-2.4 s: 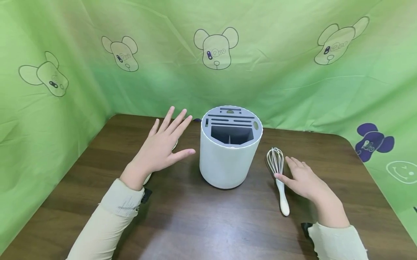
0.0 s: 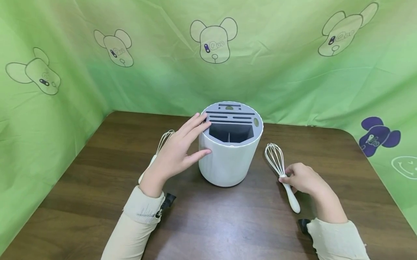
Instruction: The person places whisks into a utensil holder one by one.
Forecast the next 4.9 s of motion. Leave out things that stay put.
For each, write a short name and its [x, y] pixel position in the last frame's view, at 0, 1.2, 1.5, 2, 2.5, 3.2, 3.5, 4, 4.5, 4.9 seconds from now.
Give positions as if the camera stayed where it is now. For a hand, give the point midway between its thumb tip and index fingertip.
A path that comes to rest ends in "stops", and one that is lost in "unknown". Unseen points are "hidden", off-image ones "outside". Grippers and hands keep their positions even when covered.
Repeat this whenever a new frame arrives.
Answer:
white whisk: [283, 176] [282, 171] [285, 168] [286, 163] [286, 156] [275, 149] [271, 143] [269, 127] [271, 111] [277, 100]
right hand: [293, 179] [292, 175] [294, 171] [294, 166] [296, 161] [284, 155] [281, 151] [279, 137] [281, 122] [284, 110]

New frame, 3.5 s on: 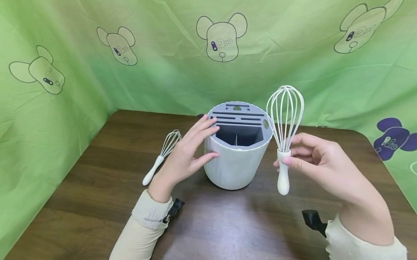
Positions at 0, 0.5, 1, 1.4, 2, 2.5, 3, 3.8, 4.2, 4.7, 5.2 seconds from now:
white whisk: [284, 150] [285, 135] [288, 119] [293, 108] [277, 105] [265, 117] [257, 133] [255, 134] [240, 135] stops
right hand: [293, 156] [292, 142] [295, 126] [299, 114] [285, 108] [273, 122] [266, 135] [277, 117] [287, 119] [270, 144] [266, 144]

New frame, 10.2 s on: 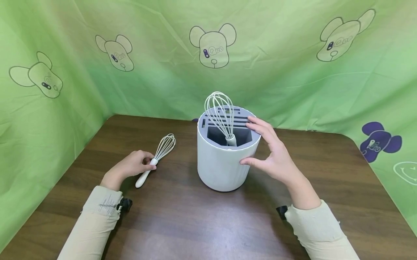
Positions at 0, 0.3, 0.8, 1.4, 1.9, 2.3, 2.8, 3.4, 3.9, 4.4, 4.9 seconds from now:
white whisk: [155, 159] [154, 160] [153, 162] [151, 162] [150, 157] [153, 154] [159, 150] [166, 144] [173, 139] [173, 130] [178, 119]
left hand: [166, 166] [165, 166] [164, 168] [162, 169] [162, 163] [165, 160] [171, 156] [178, 150] [185, 146] [187, 137] [192, 126]

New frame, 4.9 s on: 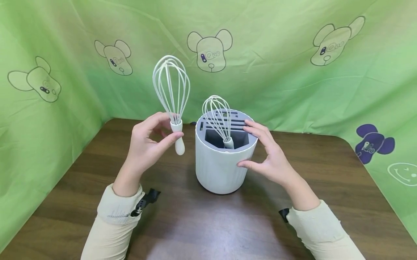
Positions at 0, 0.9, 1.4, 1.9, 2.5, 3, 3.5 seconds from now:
white whisk: [177, 121] [192, 109] [196, 114] [202, 124] [205, 131] [210, 136] [209, 141]
left hand: [190, 128] [206, 114] [211, 118] [216, 128] [218, 132] [221, 136] [221, 134]

